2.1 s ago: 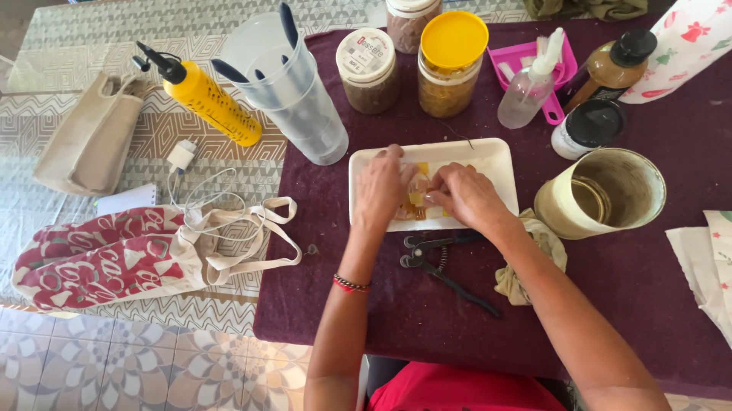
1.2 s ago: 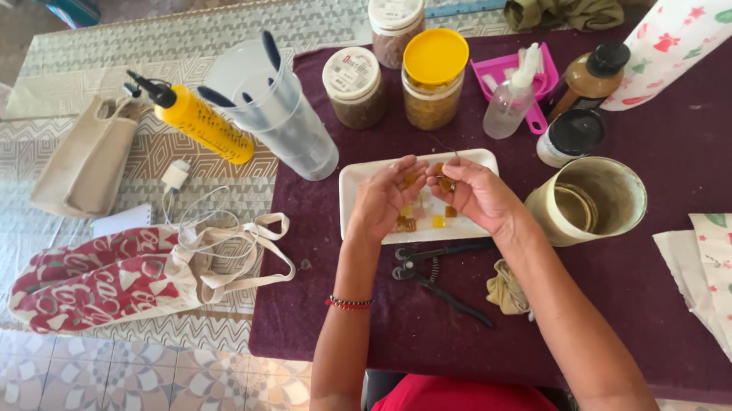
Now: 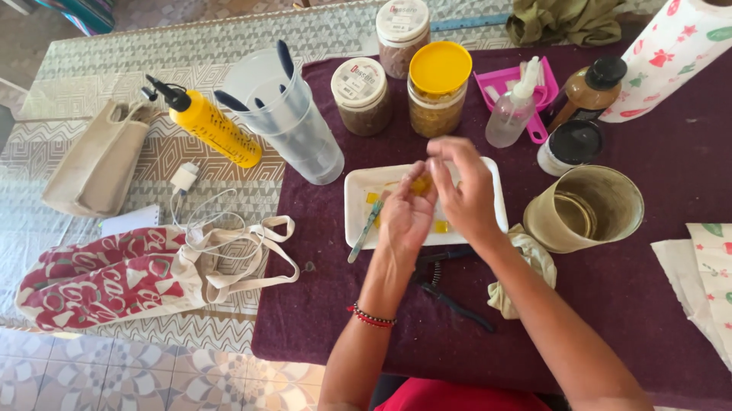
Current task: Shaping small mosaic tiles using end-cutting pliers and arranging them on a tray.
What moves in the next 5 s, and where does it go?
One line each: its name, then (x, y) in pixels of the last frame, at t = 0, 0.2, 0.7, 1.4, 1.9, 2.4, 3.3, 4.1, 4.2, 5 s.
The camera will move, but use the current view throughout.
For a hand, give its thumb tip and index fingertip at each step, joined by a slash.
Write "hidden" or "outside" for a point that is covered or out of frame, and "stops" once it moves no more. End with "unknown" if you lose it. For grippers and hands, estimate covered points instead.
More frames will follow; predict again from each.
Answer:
yellow jar lid: (440, 67) (440, 67) (439, 63) (455, 36) (445, 124) (436, 132) (444, 134) stops
bunch of yellow mosaic tiles: (420, 184) (405, 180) (398, 133) hidden hidden hidden hidden hidden hidden hidden
bunch of yellow mosaic tiles: hidden hidden (405, 207) (405, 207) (405, 207) hidden hidden (391, 222) (391, 221) (397, 215)
left hand: (407, 174)/(419, 164) (400, 169)/(405, 157) (390, 121)/(397, 107) (416, 68)/(429, 65) (407, 93)/(418, 80) (418, 211)/(407, 202) (412, 205)/(404, 210) (379, 209)/(380, 197) (370, 203)/(375, 197) (390, 201)/(384, 206)
right hand: (436, 159)/(428, 143) (431, 133)/(434, 101) (415, 96)/(441, 98) (470, 42)/(472, 31) (458, 122)/(470, 104) (446, 143)/(443, 133) (418, 194)/(415, 180) (421, 213)/(433, 212) (424, 201)/(415, 197) (400, 226)/(410, 215)

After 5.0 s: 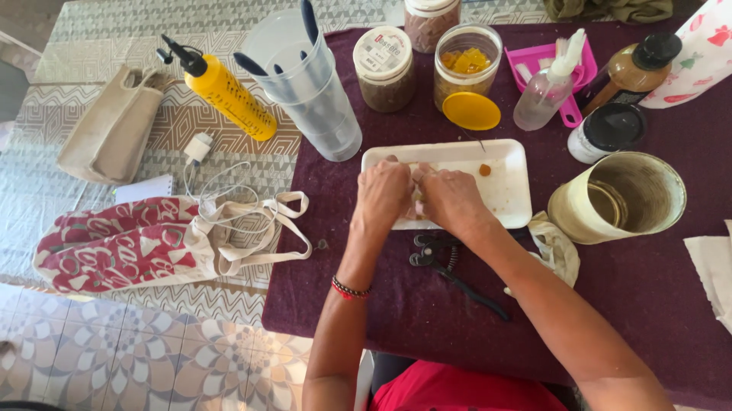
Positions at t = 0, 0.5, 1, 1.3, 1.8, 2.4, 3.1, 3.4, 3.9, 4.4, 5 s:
small green-tipped tool: hidden hidden hidden hidden (377, 214) (379, 209) (382, 184) (378, 199) stops
bunch of yellow mosaic tiles: (415, 194) (438, 134) (465, 63) (462, 60) hidden hidden hidden hidden hidden hidden hidden
left hand: (408, 179)/(402, 185) (446, 98)/(447, 92) (457, 50)/(461, 30) (441, 64)/(432, 10) (386, 185)/(401, 166) (378, 175)/(386, 168) (389, 203)/(390, 204) (411, 197)/(405, 188) (414, 187)/(407, 179) (408, 169)/(402, 177) (421, 187)/(411, 191)
right hand: (418, 206)/(429, 195) (419, 181)/(430, 183) (482, 43)/(487, 54) (484, 57)/(468, 36) (400, 208)/(399, 200) (394, 199)/(402, 198) (456, 187)/(447, 177) (432, 204)/(427, 192) (431, 207)/(436, 195) (448, 204)/(459, 197) (455, 181)/(453, 189)

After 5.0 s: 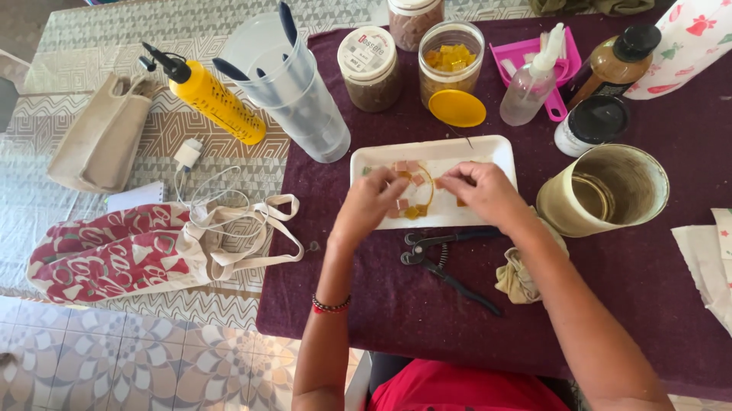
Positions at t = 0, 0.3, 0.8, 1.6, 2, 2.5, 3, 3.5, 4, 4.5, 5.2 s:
bunch of amber mosaic tiles: (416, 210) (424, 210) (425, 209) (467, 181) (448, 180) (435, 183) (435, 184) (420, 187) (422, 185) hidden hidden
left hand: (409, 185)/(400, 189) (422, 217)/(414, 213) (422, 184)/(409, 202) (425, 203)/(420, 195) (402, 168)/(418, 158) (402, 167)/(427, 145) (399, 170)/(425, 143) (385, 175)/(421, 142) (352, 187)/(421, 144) (402, 56)/(431, 60) (490, 48)/(476, 49)
right hand: (441, 178)/(440, 186) (462, 163)/(456, 173) (453, 189)/(462, 186) (459, 170)/(461, 180) (527, 138)/(453, 134) (516, 154)/(469, 110) (475, 163)/(489, 109) (425, 188)/(436, 163) (482, 156)/(469, 156) (502, 152)/(481, 178) (498, 155)/(484, 182)

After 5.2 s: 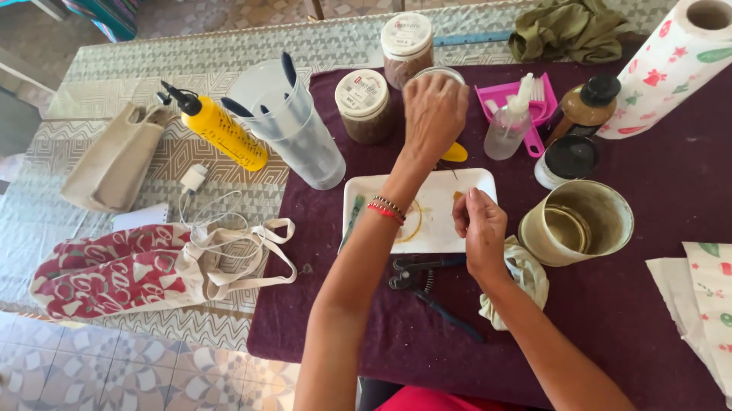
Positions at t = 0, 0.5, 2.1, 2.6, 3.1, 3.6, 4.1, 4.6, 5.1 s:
clear jar of yellow tiles: (439, 99) (454, 104) hidden (447, 126) stops
clear jar of pink tiles: (407, 64) (407, 64) hidden (430, 292) (419, 291) (417, 314) (424, 304) (437, 313) (438, 312)
white labelled jar lid: (406, 34) (406, 34) hidden (428, 266) (420, 274) (414, 300) (455, 254) (467, 251) (448, 241)
left hand: (467, 94)/(456, 95) (485, 114)/(442, 96) unknown
right hand: (473, 190)/(461, 215) (465, 192)/(452, 205) (465, 218)/(468, 207) (415, 335)/(439, 242) (403, 335)/(429, 241) (400, 335)/(396, 274) (455, 258)/(448, 250) (462, 256)/(481, 247) (486, 314)/(456, 274)

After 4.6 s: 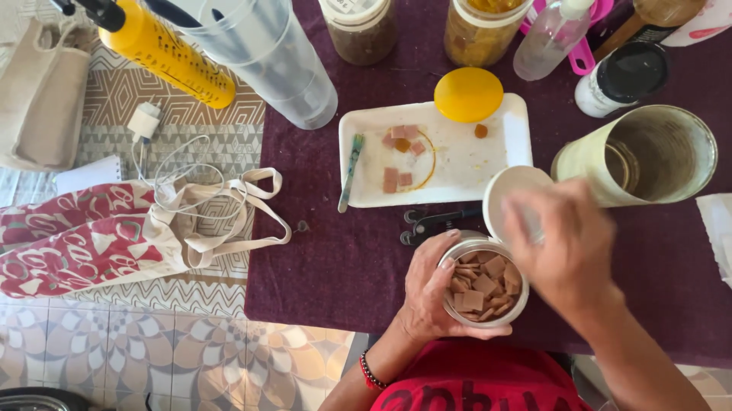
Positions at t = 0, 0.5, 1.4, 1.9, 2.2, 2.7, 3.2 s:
clear jar of pink tiles: (482, 283) (484, 282) (470, 274) stops
white labelled jar lid: (518, 203) (496, 193) stops
left hand: (510, 331)/(447, 263) (496, 343)/(447, 258) (406, 182)/(407, 180) (399, 182)/(401, 171) (398, 192)/(416, 182) (405, 188)/(411, 186) (478, 299)/(498, 269)
right hand: (504, 206)/(534, 196) (573, 299)/(515, 239) (491, 361)/(564, 266) (485, 349)/(554, 265) (485, 345)/(555, 265) (464, 332)/(496, 262) (474, 350)/(531, 259)

